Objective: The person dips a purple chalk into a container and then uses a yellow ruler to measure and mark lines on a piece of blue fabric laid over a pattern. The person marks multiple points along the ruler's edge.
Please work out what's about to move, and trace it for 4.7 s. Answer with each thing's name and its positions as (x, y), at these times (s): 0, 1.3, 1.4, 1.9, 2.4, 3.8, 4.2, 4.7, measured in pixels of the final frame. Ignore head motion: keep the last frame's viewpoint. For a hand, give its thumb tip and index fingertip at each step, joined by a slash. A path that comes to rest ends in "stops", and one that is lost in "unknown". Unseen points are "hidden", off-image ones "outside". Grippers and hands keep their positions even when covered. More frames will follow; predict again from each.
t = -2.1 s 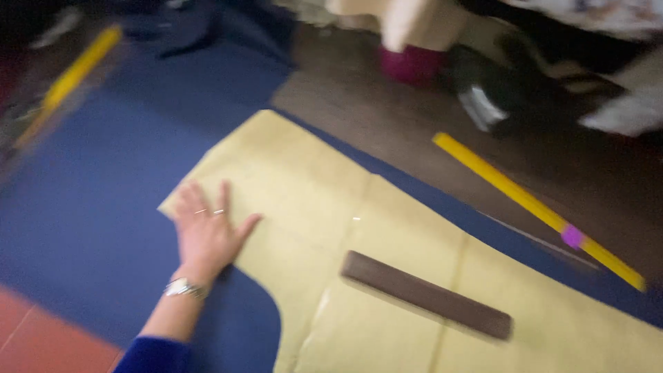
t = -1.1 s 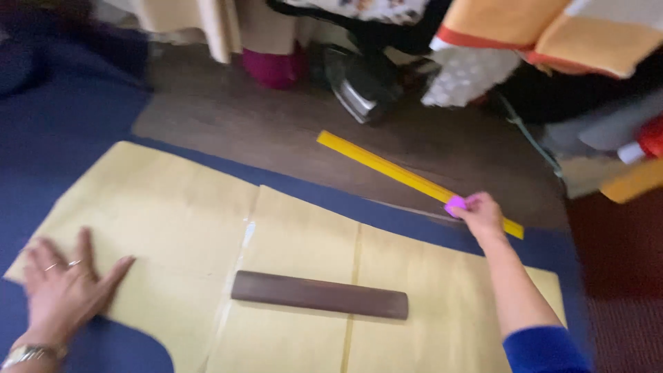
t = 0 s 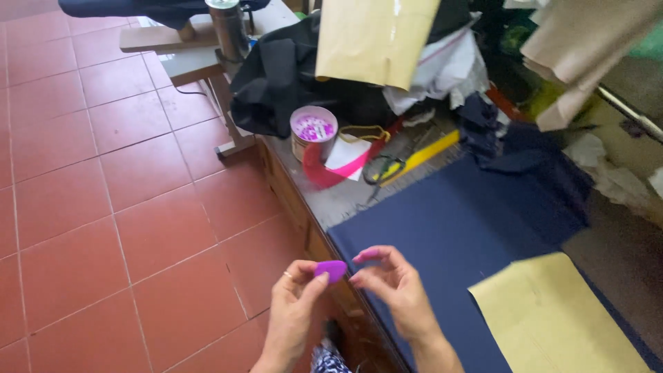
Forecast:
purple tailor's chalk: (330, 271) (298, 130) (296, 122) (285, 115) (291, 118) (304, 126) stops
metal razor blade: (318, 132) (318, 132) (318, 132) (318, 132) (316, 129) (311, 106) stops
left hand: (326, 276)/(323, 272) (293, 113)/(296, 110) (286, 104)/(292, 98) (281, 97)/(287, 95) (290, 102)/(293, 99) (303, 106)/(308, 107) stops
right hand: (361, 274)/(364, 257) (328, 117)/(329, 116) (318, 110)/(321, 107) (314, 127)/(324, 124) (315, 130)/(322, 127) (313, 102)/(315, 98) stops

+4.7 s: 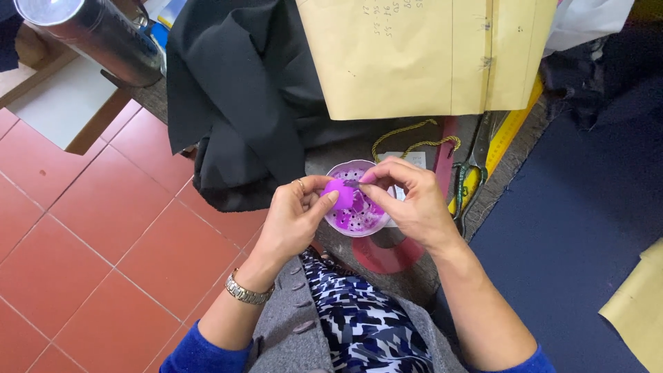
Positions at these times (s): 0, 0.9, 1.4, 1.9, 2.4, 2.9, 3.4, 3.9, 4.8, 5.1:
purple tailor's chalk: (338, 194) (338, 193) (339, 193) (342, 194) (346, 195) (342, 190) (342, 194) (341, 205) stops
metal razor blade: (353, 184) (357, 182) (358, 195) (371, 185) (384, 175) (359, 211) (346, 222) (367, 201) (355, 215) (349, 222)
left hand: (341, 195)/(343, 185) (342, 195)/(343, 184) (336, 196)/(339, 185) (334, 191)/(343, 174) (343, 210)/(352, 182) (344, 193)/(343, 189) (342, 192)/(345, 192) (343, 200)/(345, 200) (342, 200)/(345, 202) (339, 204)/(343, 206)
right hand: (362, 188)/(361, 182) (364, 186)/(363, 180) (361, 204)/(355, 201) (376, 193)/(371, 186) (391, 182)/(388, 169) (366, 215)/(359, 217) (354, 222)/(349, 230) (373, 207)/(367, 213) (365, 216)/(361, 223) (361, 220)/(357, 227)

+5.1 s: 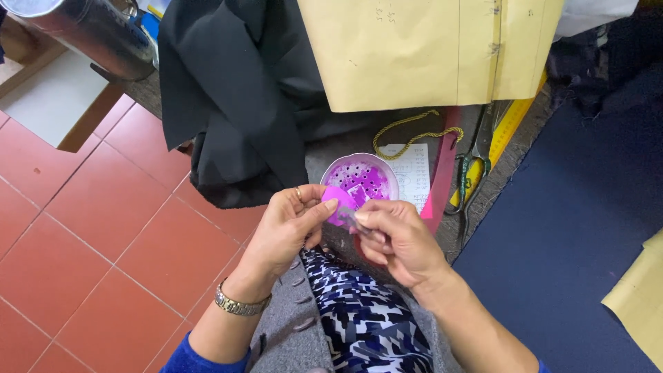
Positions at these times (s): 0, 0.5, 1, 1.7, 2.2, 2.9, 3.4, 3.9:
purple tailor's chalk: (337, 204) (336, 198) (339, 201) (337, 198) (338, 204) (335, 202) (338, 197) (389, 214)
metal razor blade: (348, 218) (338, 225) (348, 212) (344, 217) (350, 214) (360, 199) (375, 178) (376, 192)
left hand: (338, 199)/(342, 201) (338, 196)/(341, 197) (341, 198)/(344, 197) (338, 196)/(342, 197) (339, 200)/(343, 200) (337, 198)/(340, 199) (343, 192)/(346, 183) (382, 212)/(388, 173)
right hand: (360, 215)/(356, 223) (350, 224)/(345, 231) (360, 212)/(355, 219) (359, 214)/(357, 224) (360, 215)/(354, 221) (369, 205)/(368, 211) (382, 179)/(375, 185) (397, 227)/(408, 184)

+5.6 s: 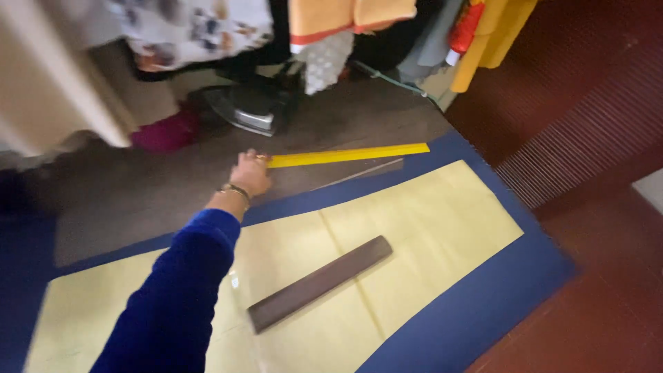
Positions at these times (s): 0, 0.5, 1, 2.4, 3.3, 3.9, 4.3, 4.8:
purple tailor's chalk: hidden hidden hidden (36, 347) (54, 343) (21, 370) outside outside
long yellow ruler: (342, 156) (345, 157) (245, 203) outside outside outside outside outside
left hand: (272, 179)/(269, 161) (280, 173)/(274, 161) (208, 363)/(196, 367) outside (13, 353)/(7, 346) outside outside outside

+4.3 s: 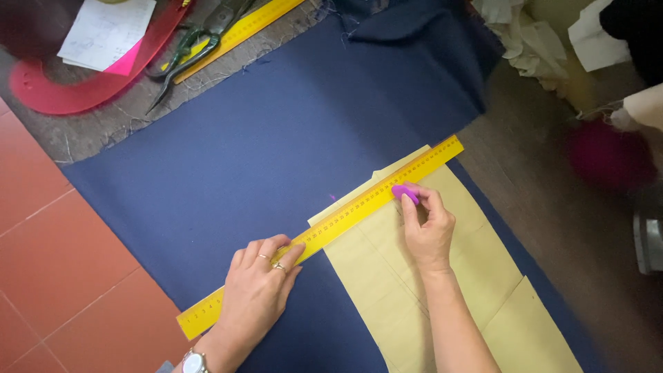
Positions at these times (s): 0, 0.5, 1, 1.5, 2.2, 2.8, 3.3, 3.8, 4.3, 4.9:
purple tailor's chalk: (405, 194) (404, 193) (403, 192) (413, 184) (306, 208) (331, 187) (319, 204) (316, 208) (327, 200) (322, 205)
long yellow ruler: (325, 232) (327, 227) (323, 230) (327, 226) (333, 224) (333, 223) (339, 219) stops
left hand: (298, 268)/(299, 246) (300, 265)/(314, 233) (322, 265)/(333, 231) (338, 263)/(341, 238) (346, 258)/(347, 245) (347, 254)/(347, 243) (347, 254)/(347, 238) stops
right hand: (397, 198)/(403, 192) (395, 200)/(401, 190) (395, 198)/(400, 189) (406, 187)/(405, 183) (303, 210)/(303, 211) (330, 191)/(328, 193) (317, 206)/(314, 208) (316, 211)/(312, 210) (327, 204)/(327, 202) (322, 207)/(323, 205)

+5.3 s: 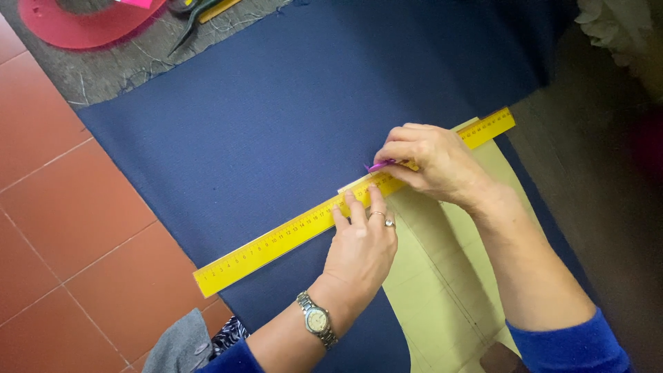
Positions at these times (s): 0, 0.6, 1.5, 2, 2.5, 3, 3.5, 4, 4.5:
purple tailor's chalk: (381, 165) (365, 174) (380, 169) (409, 155) (394, 163) (419, 148) (410, 157) (428, 144) (429, 142)
left hand: (375, 229)/(378, 207) (383, 222)/(380, 205) (396, 217)/(392, 200) (402, 217)/(399, 201) (412, 209)/(408, 197) (419, 207)/(410, 193) stops
right hand: (383, 166)/(380, 168) (364, 175)/(366, 174) (378, 171)/(379, 170) (409, 156)/(409, 157) (393, 166)/(396, 164) (420, 152)/(420, 148) (414, 157)/(411, 156) (429, 145)/(432, 143) (431, 147)/(429, 144)

